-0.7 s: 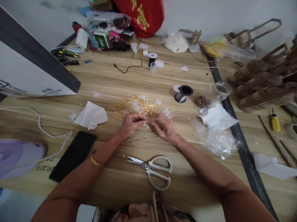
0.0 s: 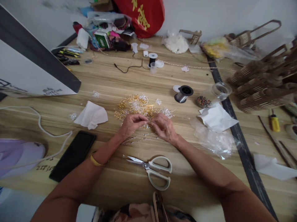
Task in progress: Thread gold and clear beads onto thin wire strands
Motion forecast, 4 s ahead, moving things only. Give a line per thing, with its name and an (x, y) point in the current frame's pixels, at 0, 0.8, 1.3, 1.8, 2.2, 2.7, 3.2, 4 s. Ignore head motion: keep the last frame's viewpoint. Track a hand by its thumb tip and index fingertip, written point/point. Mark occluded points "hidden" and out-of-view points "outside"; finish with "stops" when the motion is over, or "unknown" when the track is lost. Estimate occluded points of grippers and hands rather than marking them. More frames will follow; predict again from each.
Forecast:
left hand: (149, 123)/(148, 122) (149, 123)/(149, 122) (148, 123)/(150, 122) (148, 123)/(150, 119) (144, 119)/(144, 114) (145, 121)/(147, 118) (140, 114)/(141, 112) (144, 121)/(145, 122)

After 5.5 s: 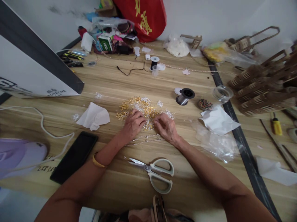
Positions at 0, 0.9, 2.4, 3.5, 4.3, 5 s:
left hand: (147, 121)/(147, 122) (148, 123)/(147, 124) (148, 123)/(148, 124) (152, 121)/(150, 122) stops

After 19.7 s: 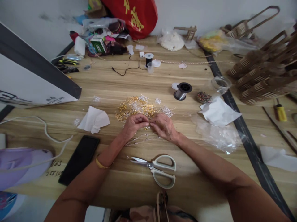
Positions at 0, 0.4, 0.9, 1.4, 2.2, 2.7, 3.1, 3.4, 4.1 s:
left hand: (150, 125)/(148, 122) (150, 132)/(148, 128) (149, 128)/(147, 125) (149, 127)/(149, 125) (149, 124)/(149, 121) (151, 126)/(149, 123) (152, 125)/(150, 124) (152, 124)/(149, 125) (149, 124)/(148, 122)

